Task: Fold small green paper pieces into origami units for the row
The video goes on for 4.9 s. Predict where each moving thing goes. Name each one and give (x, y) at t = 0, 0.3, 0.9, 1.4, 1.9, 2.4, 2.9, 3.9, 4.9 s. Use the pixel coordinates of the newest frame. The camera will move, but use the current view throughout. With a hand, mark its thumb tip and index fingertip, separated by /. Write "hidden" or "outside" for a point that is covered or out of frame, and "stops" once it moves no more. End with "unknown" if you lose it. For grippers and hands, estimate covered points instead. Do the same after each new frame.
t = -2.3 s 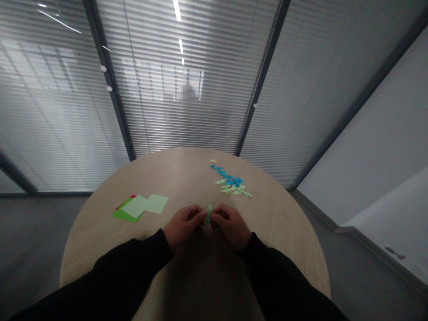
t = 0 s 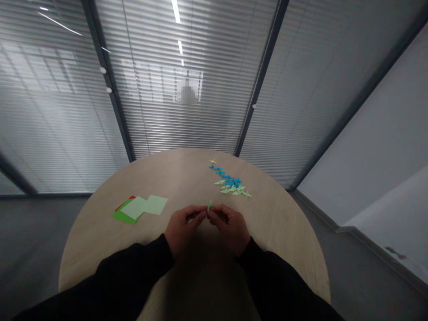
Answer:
left hand: (206, 213)/(210, 210) (207, 214)/(209, 211) (209, 216)/(211, 214) (210, 215)/(209, 217) (211, 216)/(211, 216) (208, 213)/(206, 220) (207, 212)/(205, 216) stops

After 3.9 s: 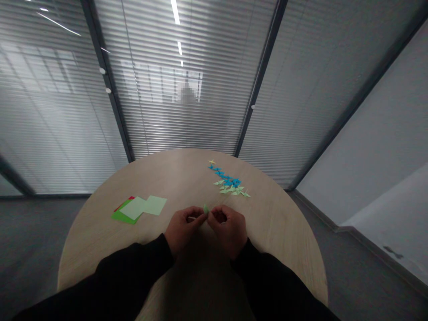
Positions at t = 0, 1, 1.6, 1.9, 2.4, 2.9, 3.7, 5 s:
left hand: (209, 214)/(209, 216) (208, 212)/(207, 216) (208, 217)/(209, 222) (209, 216)/(208, 223) (211, 218)/(206, 224) (214, 220)/(210, 225) (214, 219)/(211, 227) (208, 215)/(206, 212)

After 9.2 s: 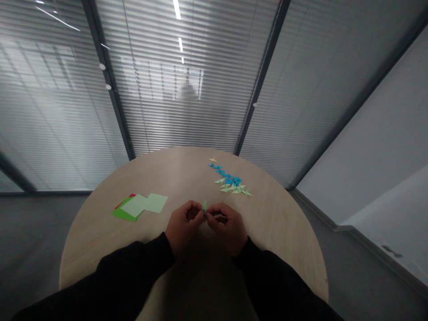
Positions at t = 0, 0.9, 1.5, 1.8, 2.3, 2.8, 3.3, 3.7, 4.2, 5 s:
left hand: (205, 212)/(203, 213) (208, 213)/(205, 211) (207, 210)/(205, 211) (206, 209)/(203, 211) (208, 212)/(205, 214) (208, 211)/(204, 214) (209, 212)/(206, 216) (210, 218)/(205, 221) (208, 213)/(203, 213) (206, 213)/(205, 212)

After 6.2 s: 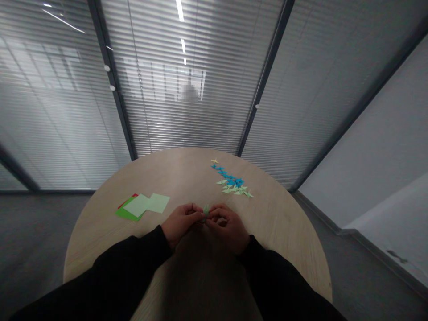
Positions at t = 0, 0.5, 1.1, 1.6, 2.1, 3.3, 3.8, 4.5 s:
left hand: (208, 214)/(202, 215) (208, 215)/(204, 218) (211, 218)/(207, 218) (208, 211)/(207, 212) (206, 209)/(204, 213) (208, 213)/(204, 215) (207, 212)/(204, 214) (208, 212)/(204, 202)
right hand: (206, 221)/(208, 222) (210, 215)/(208, 216) (213, 212)/(211, 216) (210, 214)/(206, 216) (208, 221)/(204, 214) (209, 211)/(210, 206) (208, 211)/(209, 213) (209, 212)/(208, 208)

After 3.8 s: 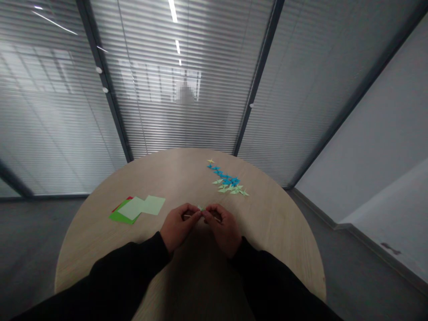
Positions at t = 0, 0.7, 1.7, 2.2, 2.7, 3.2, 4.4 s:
left hand: (203, 212)/(200, 214) (203, 212)/(200, 203) (201, 208)/(201, 210) (205, 216)/(202, 207) (204, 214)/(201, 205) (206, 213)/(203, 217) (203, 212)/(203, 216)

